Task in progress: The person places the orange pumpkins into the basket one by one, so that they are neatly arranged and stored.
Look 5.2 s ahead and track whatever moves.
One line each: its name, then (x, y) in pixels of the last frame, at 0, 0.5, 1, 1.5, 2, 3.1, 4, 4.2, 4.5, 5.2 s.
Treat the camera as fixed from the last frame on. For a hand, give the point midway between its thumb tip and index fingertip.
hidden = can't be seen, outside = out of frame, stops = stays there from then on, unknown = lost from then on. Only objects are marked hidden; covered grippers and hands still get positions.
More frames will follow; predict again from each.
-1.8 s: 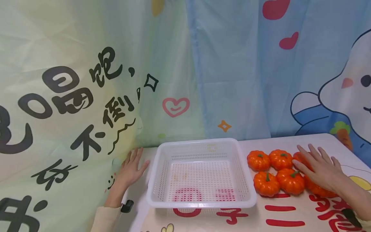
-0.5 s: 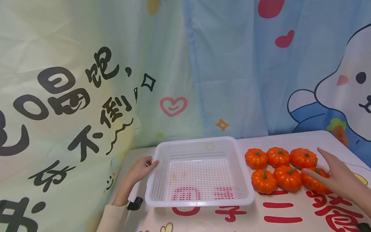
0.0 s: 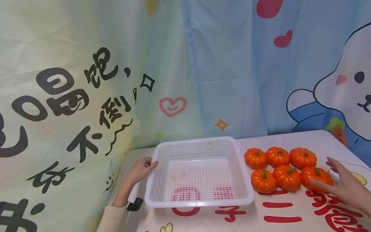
small orange pumpkin: (317, 179) (317, 179) (317, 179) (317, 179) (319, 175) (316, 166) (308, 162) (305, 160) (299, 159) (280, 155)
right hand: (320, 167) (318, 176) (317, 178) (319, 178) (322, 173) (320, 164) (312, 159) (308, 158) (302, 156) (283, 152)

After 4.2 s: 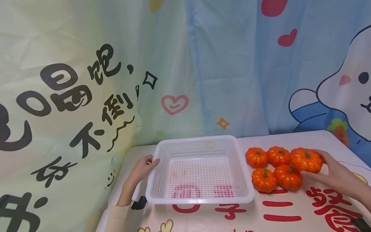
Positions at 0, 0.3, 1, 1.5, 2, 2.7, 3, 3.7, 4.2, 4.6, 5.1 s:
small orange pumpkin: (306, 160) (300, 159) (281, 155) (259, 154) (243, 152) (224, 156) (217, 155) (200, 156) (189, 158) (185, 164) (179, 165)
right hand: (309, 158) (303, 156) (284, 152) (262, 152) (246, 151) (226, 156) (220, 156) (203, 156) (194, 159) (190, 164) (184, 164)

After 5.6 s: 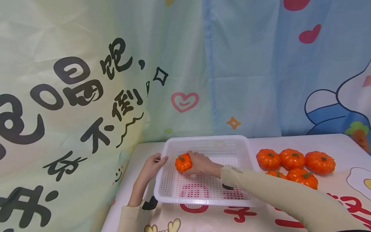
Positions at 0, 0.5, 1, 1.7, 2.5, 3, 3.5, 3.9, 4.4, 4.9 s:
right hand: (190, 163) (188, 161) (189, 162) (196, 161) (206, 156) (223, 148) (242, 146) (262, 145) (295, 142) (322, 144)

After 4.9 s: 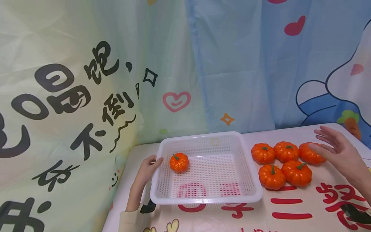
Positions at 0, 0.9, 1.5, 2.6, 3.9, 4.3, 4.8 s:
small orange pumpkin: (312, 153) (312, 153) (313, 153) (314, 152) (303, 137) (291, 134) (279, 134)
right hand: (314, 135) (324, 147) (320, 151) (318, 152) (308, 137) (296, 134) (283, 134)

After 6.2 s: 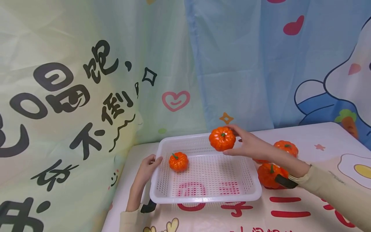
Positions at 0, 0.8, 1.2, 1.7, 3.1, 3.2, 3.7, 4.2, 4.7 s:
small orange pumpkin: (222, 139) (200, 149) (193, 161) (191, 176) (178, 183) stops
right hand: (228, 138) (205, 148) (198, 161) (194, 176) (184, 181) (183, 181) (185, 180) (188, 177) (196, 172)

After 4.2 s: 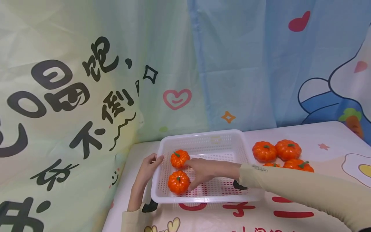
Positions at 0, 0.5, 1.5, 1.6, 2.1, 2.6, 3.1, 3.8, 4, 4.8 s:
right hand: (190, 176) (197, 171) (230, 145) (235, 142) (264, 136) (289, 142) (305, 153) (302, 168) (302, 168) (303, 166)

